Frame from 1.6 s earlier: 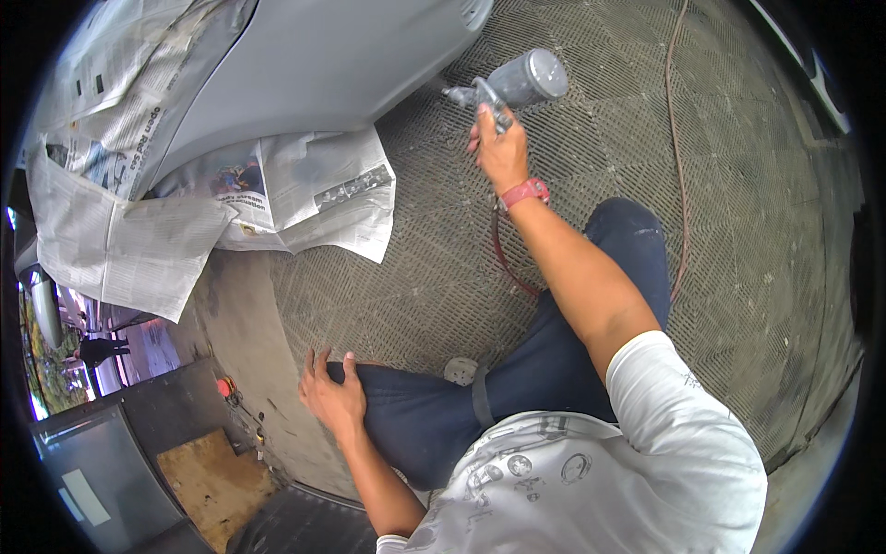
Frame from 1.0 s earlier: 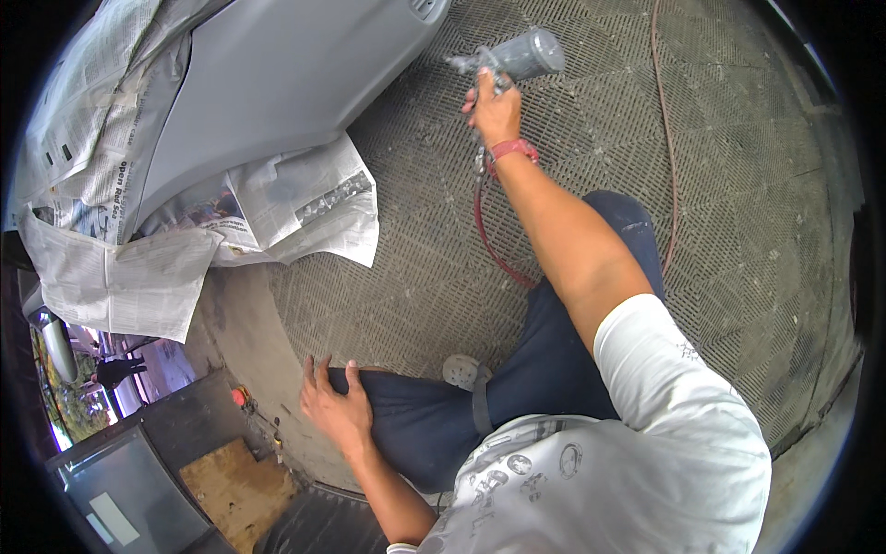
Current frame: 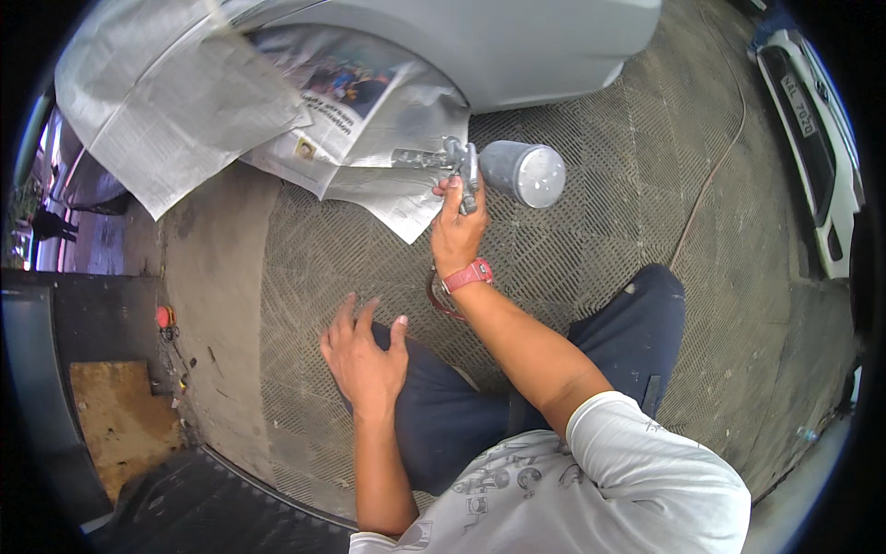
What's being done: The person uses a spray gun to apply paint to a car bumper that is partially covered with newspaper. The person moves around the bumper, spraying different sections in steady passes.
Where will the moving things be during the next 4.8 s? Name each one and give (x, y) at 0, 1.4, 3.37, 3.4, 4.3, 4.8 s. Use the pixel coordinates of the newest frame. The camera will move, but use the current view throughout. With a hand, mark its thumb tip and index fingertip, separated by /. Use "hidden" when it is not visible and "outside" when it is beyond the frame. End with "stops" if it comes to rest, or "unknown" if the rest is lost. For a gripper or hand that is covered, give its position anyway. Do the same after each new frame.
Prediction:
metal spray gun with paint cup: (485, 169) (329, 102) (661, 98) (666, 80) (750, 69) (705, 109)
red air hose: (440, 305) (539, 297) (671, 310) (673, 307) (644, 345) (616, 367)
left hand: (401, 323)/(371, 304) (375, 314)/(352, 300) (540, 414)/(520, 366) (556, 410)/(534, 372) (627, 364)/(603, 358) (609, 382)/(582, 379)
right hand: (453, 179)/(472, 158) (288, 138)/(308, 93) (679, 107)/(604, 112) (688, 92)/(618, 98) (769, 81)/(741, 75) (718, 117)/(695, 111)

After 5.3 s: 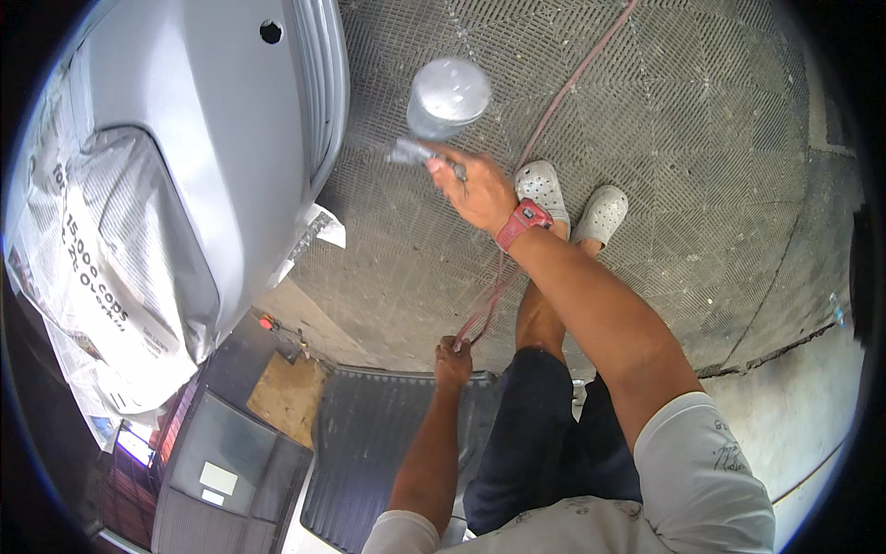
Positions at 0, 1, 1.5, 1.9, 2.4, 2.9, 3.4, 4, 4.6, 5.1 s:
metal spray gun with paint cup: (435, 125) outside (422, 30) (401, 89) outside outside (372, 47) (407, 37) outside hidden
red air hose: (473, 319) (435, 92) (497, 196) (519, 222) (522, 131) (530, 165) (524, 202) (505, 204) (518, 172) (492, 99)
left hand: (466, 340)/(452, 337) (433, 202)/(409, 203) (510, 277)/(478, 286) (506, 288)/(478, 301) (537, 242)/(492, 242) (509, 262)/(472, 269) (494, 270)/(464, 284) (484, 267)/(452, 284) (505, 251)/(464, 260) (515, 239)/(458, 243)
right hand: (426, 161)/(423, 149) outside (432, 54)/(411, 40) (428, 112)/(410, 106) outside outside (408, 68)/(387, 67) (441, 71)/(398, 58) outside unknown

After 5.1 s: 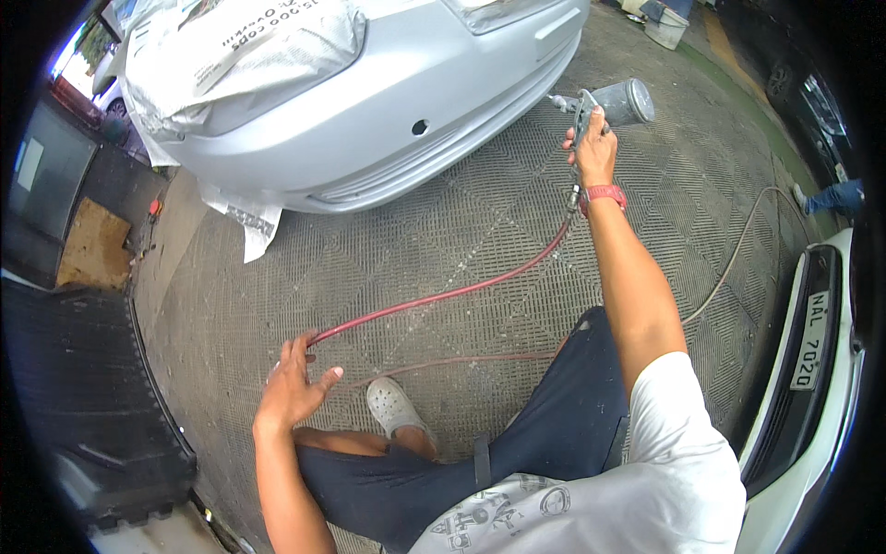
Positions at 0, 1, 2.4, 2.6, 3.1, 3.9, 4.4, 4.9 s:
metal spray gun with paint cup: (595, 108) (541, 170) (421, 229) (422, 231) (489, 208) (450, 53) outside outside
red air hose: (429, 298) (388, 334) (346, 365) (345, 369) (361, 348) (375, 408) (425, 424) (462, 399)
left hand: (337, 375)/(307, 334) (305, 367)/(276, 341) (303, 361)/(272, 342) (307, 363)/(275, 345) (305, 347)/(274, 329) (263, 404)/(250, 406) (328, 511)/(300, 502) (376, 512)/(346, 506)
right hand: (597, 107)/(574, 119) (531, 185)/(511, 187) (411, 252)/(411, 239) (413, 253)/(412, 244) (478, 220)/(469, 222) (433, 71)/(424, 110) outside/(433, 3) outside/(533, 25)

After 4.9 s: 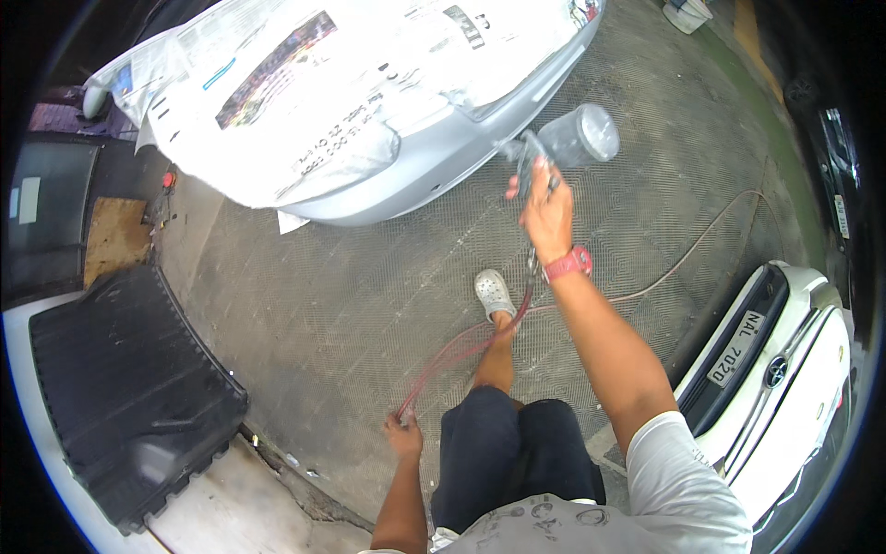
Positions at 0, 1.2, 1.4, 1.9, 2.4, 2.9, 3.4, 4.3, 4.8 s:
metal spray gun with paint cup: (547, 147) (644, 16) outside (667, 9) (576, 124) (625, 75) (652, 55) (574, 122) (637, 56)
red air hose: (457, 346) (614, 214) (624, 187) (638, 196) (571, 300) (584, 197) (587, 168) (566, 214) (584, 170)
left hand: (411, 414)/(392, 412) (580, 299)/(563, 296) (621, 274)/(603, 272) (631, 287)/(619, 289) (579, 380)/(572, 391) (564, 244)/(557, 247) (566, 204)/(550, 209) (536, 220)/(522, 233) (566, 199)/(546, 203)
right hand: (534, 155)/(521, 162) (642, 19)/(636, 29) (647, 1)/(643, 10) (661, 12)/(655, 24) (583, 149)/(567, 136) (634, 86)/(615, 90) (647, 56)/(634, 58) (578, 138)/(564, 127) (638, 59)/(623, 61)

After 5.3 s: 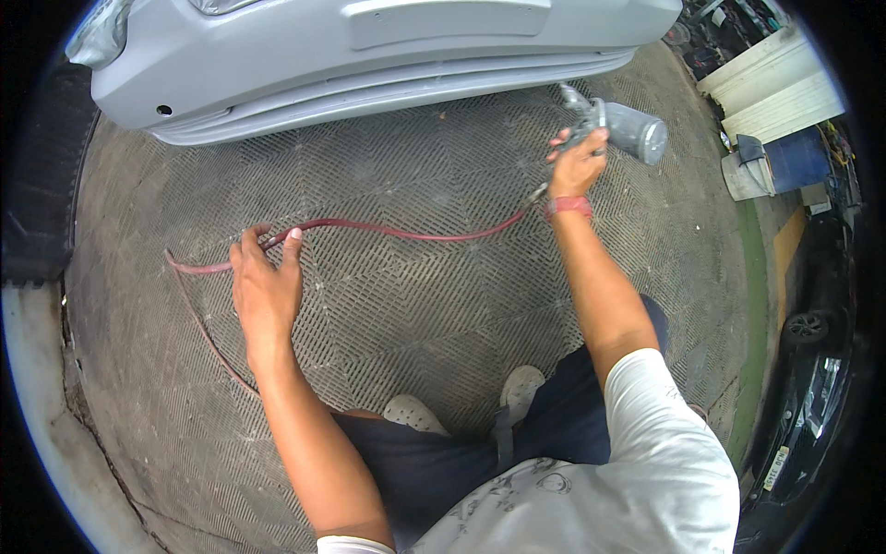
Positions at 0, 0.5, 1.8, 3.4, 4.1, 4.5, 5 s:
metal spray gun with paint cup: (605, 122) (397, 134) (618, 91) (273, 119) (543, 115) (613, 105) (513, 145)
red air hose: (388, 230) (296, 280) (418, 231) (300, 317) (365, 280) (400, 243) (299, 206)
left hand: (295, 233)/(261, 229) (244, 244)/(206, 246) (354, 243)/(316, 227) (251, 250)/(218, 250) (312, 242)/(277, 235) (348, 244)/(312, 229) (382, 237)/(352, 216)
right hand: (602, 128)/(573, 128) (380, 158)/(377, 139) (612, 86)/(595, 94) (256, 145)/(267, 139) (533, 110)/(515, 119) (608, 97)/(595, 102) (515, 146)/(490, 142)

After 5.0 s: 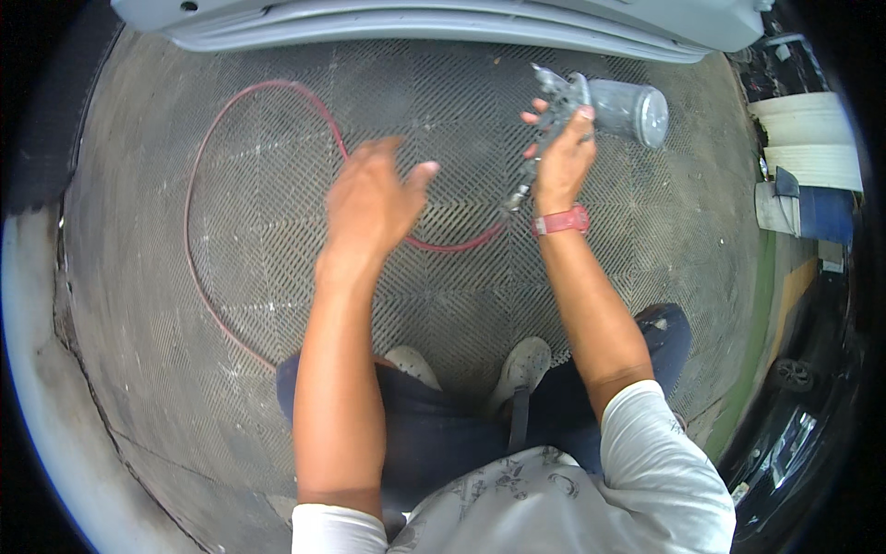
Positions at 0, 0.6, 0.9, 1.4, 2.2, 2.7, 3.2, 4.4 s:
metal spray gun with paint cup: (584, 105) (475, 87) (416, 62) (411, 42) (489, 44) (426, 54) (516, 81) (375, 34)
red air hose: (330, 122) (285, 191) (264, 167) (251, 152) (291, 131) (268, 151) (285, 154) (241, 148)
left hand: (424, 170)/(391, 142) (425, 166)/(432, 176) (364, 146)/(362, 140) (354, 132)/(345, 127) (401, 132)/(389, 124) (389, 148)/(396, 142) (441, 155)/(446, 148) (321, 111)/(323, 110)
right hand: (590, 106)/(557, 96) (492, 78)/(447, 76) (406, 62)/(391, 68) (400, 42)/(385, 50) (482, 48)/(455, 61) (420, 65)/(396, 72) (516, 86)/(482, 85) (353, 48)/(354, 47)

